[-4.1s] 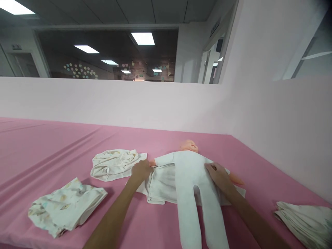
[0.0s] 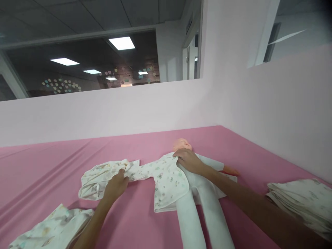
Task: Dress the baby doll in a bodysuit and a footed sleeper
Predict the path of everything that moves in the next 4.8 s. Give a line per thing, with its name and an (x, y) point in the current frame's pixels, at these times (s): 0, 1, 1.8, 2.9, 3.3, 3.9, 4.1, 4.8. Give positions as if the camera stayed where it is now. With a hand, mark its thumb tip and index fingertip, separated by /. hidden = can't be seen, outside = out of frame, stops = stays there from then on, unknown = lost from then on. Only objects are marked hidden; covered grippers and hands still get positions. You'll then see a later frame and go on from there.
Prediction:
baby doll with white body: (193, 178) (196, 170) (190, 171) (189, 170) (186, 172) (190, 176) (189, 176) (186, 176)
white printed long-sleeved baby top: (170, 180) (171, 184) (205, 174) (208, 177) (213, 178) (213, 171) (213, 174) (205, 170)
left hand: (126, 178)/(127, 174) (182, 148)/(182, 144) (212, 156)/(209, 152) (225, 160)/(222, 156) (220, 163)/(214, 159) (210, 162)/(206, 160) (205, 162)/(201, 159) (158, 183)/(154, 185)
right hand: (179, 158)/(172, 160) (235, 176)/(240, 184) (255, 146)/(256, 150) (217, 153)/(218, 156) (227, 153)/(225, 154) (221, 165)/(212, 155) (223, 173)/(215, 163) (212, 177)/(207, 178)

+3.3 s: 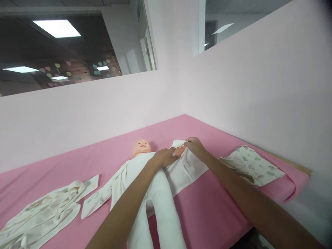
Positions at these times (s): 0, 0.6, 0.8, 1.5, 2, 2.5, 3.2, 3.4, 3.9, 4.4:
baby doll with white body: (147, 178) (150, 182) (147, 184) (141, 188) stops
white printed long-sleeved baby top: (176, 173) (172, 169) (171, 172) (162, 172) (160, 173) (155, 176) (147, 187) (146, 185) stops
left hand: (179, 157)/(176, 153) (170, 159)/(168, 157) (164, 162)/(162, 159) (114, 204)/(112, 208) (119, 199)/(116, 198) (116, 185)/(115, 187) (128, 166)/(129, 169) (128, 165)/(129, 167) (136, 155)/(137, 159) (138, 157)/(139, 160)
right hand: (186, 145)/(184, 146) (178, 161)/(171, 152) (180, 169)/(174, 159) (166, 180)/(163, 182) (159, 185)/(160, 189) (151, 166)/(152, 171) (153, 159)/(157, 164) (150, 156)/(151, 159) (142, 153)/(139, 157) (143, 153)/(141, 154)

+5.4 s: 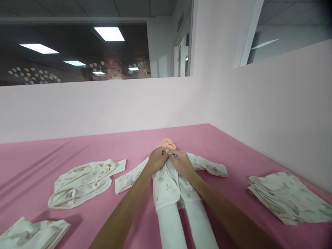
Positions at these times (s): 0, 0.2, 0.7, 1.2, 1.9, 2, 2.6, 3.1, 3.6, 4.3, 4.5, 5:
left hand: (167, 154)/(168, 156) (166, 154)/(166, 158) (167, 152)/(165, 156) (165, 155)/(162, 157) (166, 155)/(164, 156) (167, 160)/(164, 163) (163, 160)/(162, 163) (165, 159)/(169, 158) (165, 161)/(169, 162) (164, 166)/(168, 165) (166, 163)/(169, 165) (168, 159)/(171, 163)
right hand: (170, 155)/(164, 156) (169, 156)/(165, 161) (170, 157)/(165, 150) (170, 159)/(164, 154) (176, 158)/(173, 154) (178, 160)/(175, 157) (180, 156)/(178, 160) (178, 159)/(176, 162) (176, 161)/(173, 163) (172, 166)/(166, 165) (172, 166)/(165, 167) (174, 169)/(167, 176)

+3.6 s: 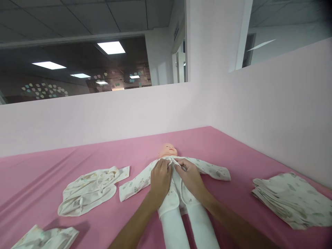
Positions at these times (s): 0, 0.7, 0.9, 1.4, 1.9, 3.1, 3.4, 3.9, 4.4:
white printed long-sleeved baby top: (173, 181) (173, 180) (173, 181) (172, 180) (171, 181) (174, 177) (174, 176) (172, 172) (172, 172)
left hand: (167, 166)/(171, 167) (166, 171)/(170, 170) (168, 168)/(171, 169) (170, 163)/(172, 168) (171, 164)/(172, 166) (169, 181)/(169, 183) (167, 181)/(171, 183) (173, 182)/(176, 186) (174, 180)/(177, 185)
right hand: (177, 165)/(175, 168) (174, 171)/(168, 170) (173, 171)/(167, 172) (175, 174)/(169, 180) (175, 174)/(171, 165) (183, 181)/(182, 180) (186, 179)/(185, 184) (183, 179)/(177, 176) (182, 179)/(178, 178)

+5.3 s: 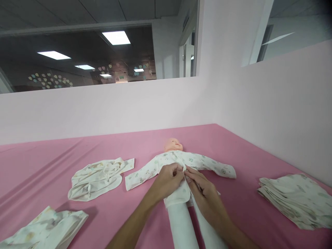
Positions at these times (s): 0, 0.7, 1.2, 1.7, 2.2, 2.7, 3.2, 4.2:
white printed long-sleeved baby top: (179, 167) (180, 168) (180, 169) (181, 172) (179, 174) (181, 172) (182, 168) (179, 158)
left hand: (182, 173)/(182, 180) (183, 168)/(182, 176) (182, 170)/(181, 179) (176, 173)/(176, 179) (168, 173)/(167, 180) (165, 202)/(168, 195) (161, 181)/(157, 190) (165, 155)/(161, 163)
right hand: (187, 180)/(182, 171) (189, 180)/(185, 168) (187, 182)/(183, 171) (191, 191)/(184, 182) (201, 182)/(194, 177) (208, 187)/(199, 184) (207, 174)/(212, 182) (191, 159)/(198, 167)

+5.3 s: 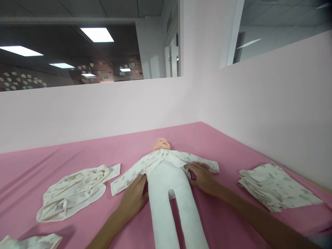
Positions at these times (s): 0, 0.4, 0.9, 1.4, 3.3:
white printed baby pants: (274, 187) (274, 187) (274, 187) (274, 187) (203, 169)
left hand: (147, 191)/(150, 187) (143, 190)/(147, 191) (137, 177)/(140, 178) (145, 175)/(143, 181) unknown
right hand: (188, 179)/(184, 171) (189, 173)/(190, 176) (189, 168)/(193, 171) (185, 167)/(188, 165) (330, 106)/(309, 125)

